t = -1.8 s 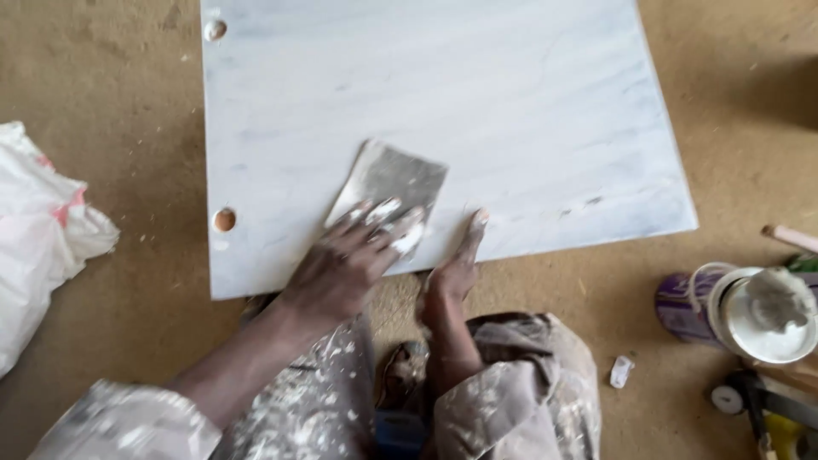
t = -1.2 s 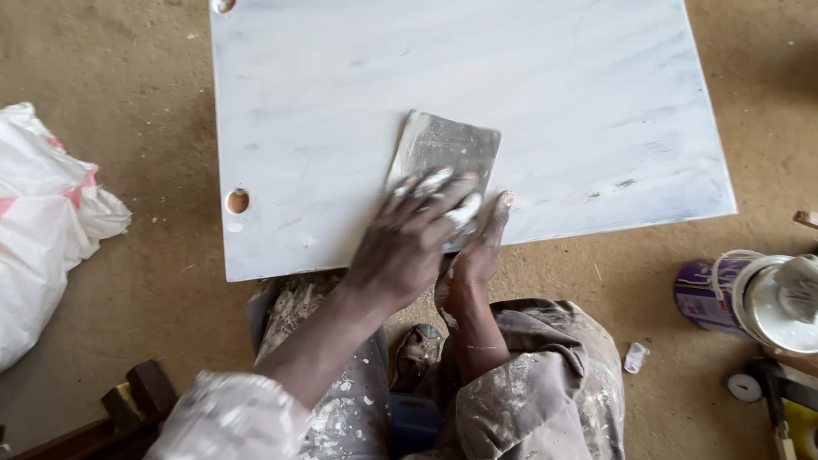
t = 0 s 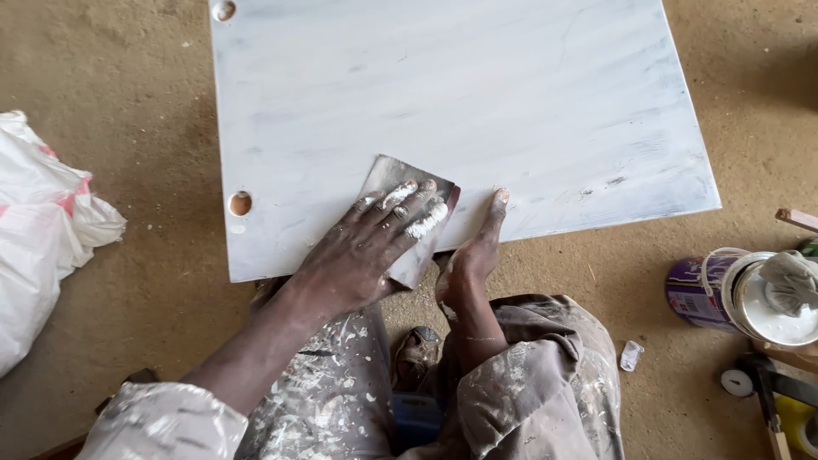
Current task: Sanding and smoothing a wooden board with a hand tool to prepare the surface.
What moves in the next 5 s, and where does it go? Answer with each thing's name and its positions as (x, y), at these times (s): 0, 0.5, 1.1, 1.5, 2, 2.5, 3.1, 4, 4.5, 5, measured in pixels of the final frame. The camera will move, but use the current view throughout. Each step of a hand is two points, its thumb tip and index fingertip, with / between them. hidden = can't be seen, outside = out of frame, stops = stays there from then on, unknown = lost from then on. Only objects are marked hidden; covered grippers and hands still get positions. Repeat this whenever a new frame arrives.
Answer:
folded gray sandpaper sheet: (403, 217) (406, 213) (393, 218) (412, 206) (401, 207) (405, 204) (399, 218) (413, 201) (393, 208) (427, 191)
white painted wooden board with two holes: (450, 92) (448, 94) (439, 95) (445, 98) (440, 92) (434, 102) (444, 112) (450, 98) (442, 97) (458, 87)
left hand: (410, 292)/(420, 229) (399, 257)/(427, 244) (402, 267)/(418, 242) (411, 258)/(428, 238) (405, 262)/(421, 241) (410, 269)/(430, 235) (402, 274)/(422, 248) (411, 262)/(434, 234) (404, 268)/(421, 239) (417, 248)/(440, 231)
right hand: (503, 200)/(490, 213) (501, 203)/(484, 217) (503, 205)/(482, 217) (491, 217)/(473, 227) (493, 211)/(476, 218) (497, 210)/(477, 228) (498, 206)/(479, 216) (485, 215)/(477, 218) (498, 207)/(464, 220) (509, 196)/(471, 213)

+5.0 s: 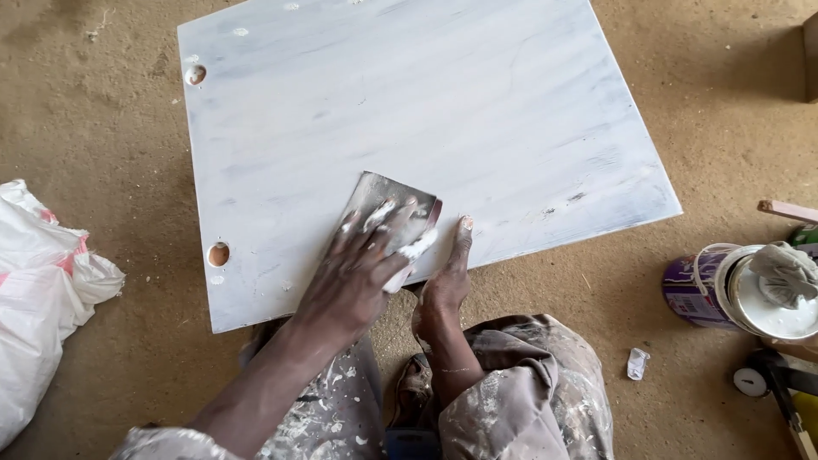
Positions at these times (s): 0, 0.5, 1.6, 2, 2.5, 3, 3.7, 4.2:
folded gray sandpaper sheet: (389, 227) (333, 228) (269, 253) (292, 263) (312, 259) (319, 278) (366, 243) (358, 241)
white painted wooden board with two holes: (409, 128) (412, 134) (389, 129) (412, 126) (406, 125) (421, 116) (420, 112) (431, 106)
left hand: (383, 284)/(406, 265) (324, 269)/(352, 263) (292, 288)/(304, 274) (323, 307)/(333, 281) (335, 300)/(349, 279) (340, 333)/(352, 297) (389, 285)/(396, 265) (376, 281)/(382, 266)
right hand: (466, 226)/(439, 243) (459, 238)/(453, 233) (418, 262)/(409, 253) (389, 249)/(384, 263) (382, 253)/(381, 267) (398, 236)/(390, 245) (457, 244)/(466, 238) (437, 231)/(447, 228)

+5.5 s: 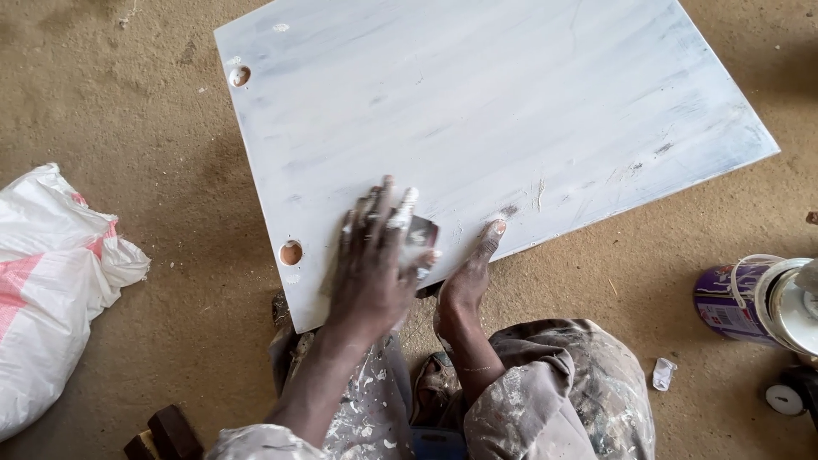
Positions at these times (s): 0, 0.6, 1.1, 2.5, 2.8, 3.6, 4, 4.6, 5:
folded gray sandpaper sheet: (390, 249) (381, 265) (387, 261) (385, 236) (368, 237) (397, 221) (401, 222) (369, 261) (402, 248)
white painted wooden board with two holes: (476, 100) (479, 102) (473, 105) (489, 96) (470, 98) (493, 101) (497, 105) (487, 109) (489, 104)
left hand: (420, 260)/(411, 199) (407, 291)/(418, 270) (408, 300)/(425, 276) (410, 283)/(412, 255) (388, 298)/(403, 263) (418, 280)/(426, 234) (411, 313)/(420, 254) (361, 318)/(370, 272) (408, 304)/(432, 259)
right hand: (482, 234)/(485, 234) (495, 227)/(488, 228) (489, 245)/(485, 230) (493, 224)/(475, 237) (494, 237)/(471, 250) (492, 244)/(479, 241) (497, 237)/(474, 247) (498, 235)/(471, 242) (496, 232)/(461, 246)

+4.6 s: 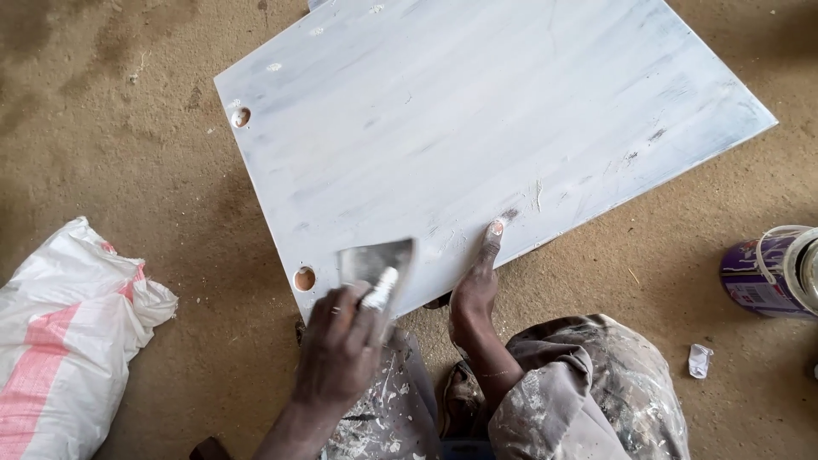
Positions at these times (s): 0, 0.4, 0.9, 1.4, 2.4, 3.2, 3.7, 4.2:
folded gray sandpaper sheet: (376, 275) (405, 258) (401, 255) (385, 267) (391, 266) (377, 279) (403, 250) (395, 281)
white painted wooden board with two holes: (473, 115) (473, 110) (471, 114) (473, 115) (459, 126) (455, 121) (465, 117) (468, 119)
left hand: (374, 330)/(377, 285) (417, 312)/(435, 266) (409, 305)/(420, 286) (404, 314)/(414, 286) (395, 318)/(412, 289) (390, 329)/(412, 302) (404, 297)/(437, 253) (399, 319)/(428, 281)
right hand: (497, 235)/(475, 244) (494, 232)/(464, 249) (471, 246)/(480, 244) (489, 236)/(476, 255) (467, 282)/(468, 258) (487, 246)/(458, 265) (493, 246)/(475, 256) (464, 292)/(473, 249)

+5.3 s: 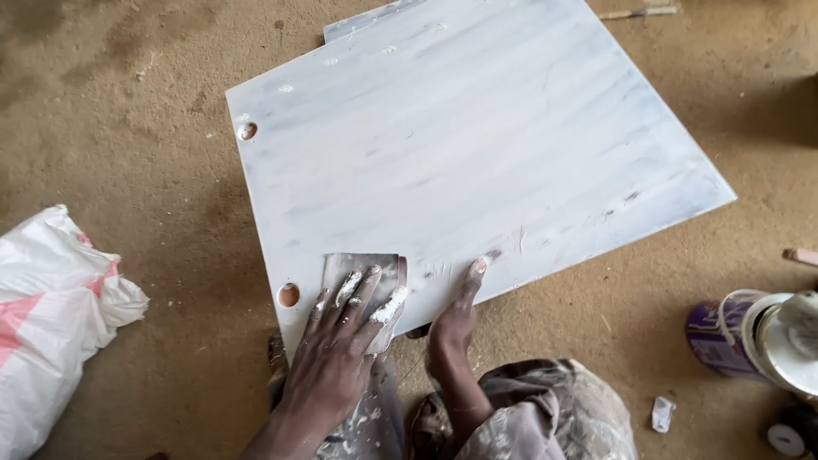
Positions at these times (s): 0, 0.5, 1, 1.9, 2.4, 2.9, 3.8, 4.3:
folded gray sandpaper sheet: (363, 299) (389, 267) (369, 291) (397, 276) (372, 305) (397, 275) (374, 300) (321, 206)
white painted wooden board with two holes: (458, 153) (463, 146) (467, 153) (459, 155) (463, 165) (460, 158) (461, 160) (439, 161)
left hand: (359, 345)/(392, 319) (379, 318)/(408, 294) (360, 336)/(399, 296) (385, 325)/(420, 300) (358, 348)/(402, 312) (376, 327)/(419, 289) (382, 347)/(398, 325) (341, 247)/(351, 236)
right hand: (480, 284)/(475, 290) (482, 280)/(478, 278) (475, 288)/(474, 284) (480, 278)/(469, 286) (482, 281)/(472, 283) (479, 278)/(465, 286) (478, 275)/(463, 284) (464, 280)/(464, 284)

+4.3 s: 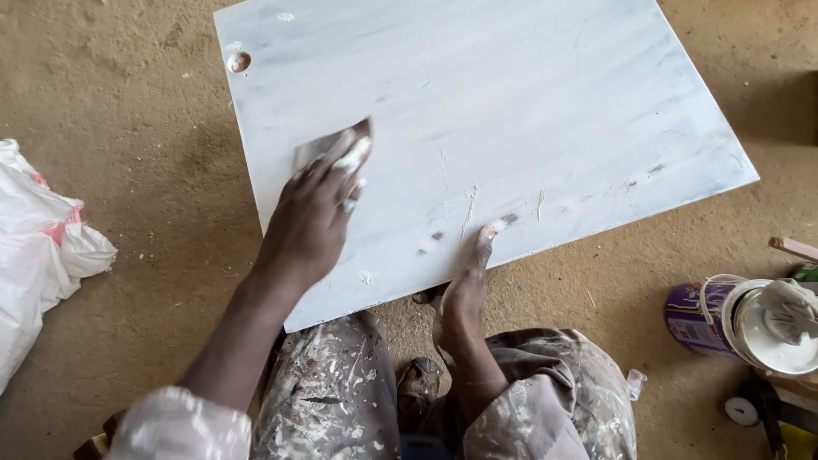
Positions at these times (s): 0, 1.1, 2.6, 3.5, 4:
folded gray sandpaper sheet: (332, 156) (376, 196) (504, 248) (544, 233) (417, 292)
white painted wooden board with two holes: (463, 118) (472, 93) (486, 122) (490, 123) (480, 130)
left hand: (353, 203)/(363, 192) (330, 219)/(383, 192) (524, 307)/(548, 272) (591, 280)/(594, 241) (457, 327)/(472, 293)
right hand: (486, 247)/(477, 252) (691, 237)/(672, 231) (786, 191)/(726, 150) (738, 153)/(733, 149) (736, 160)/(730, 156)

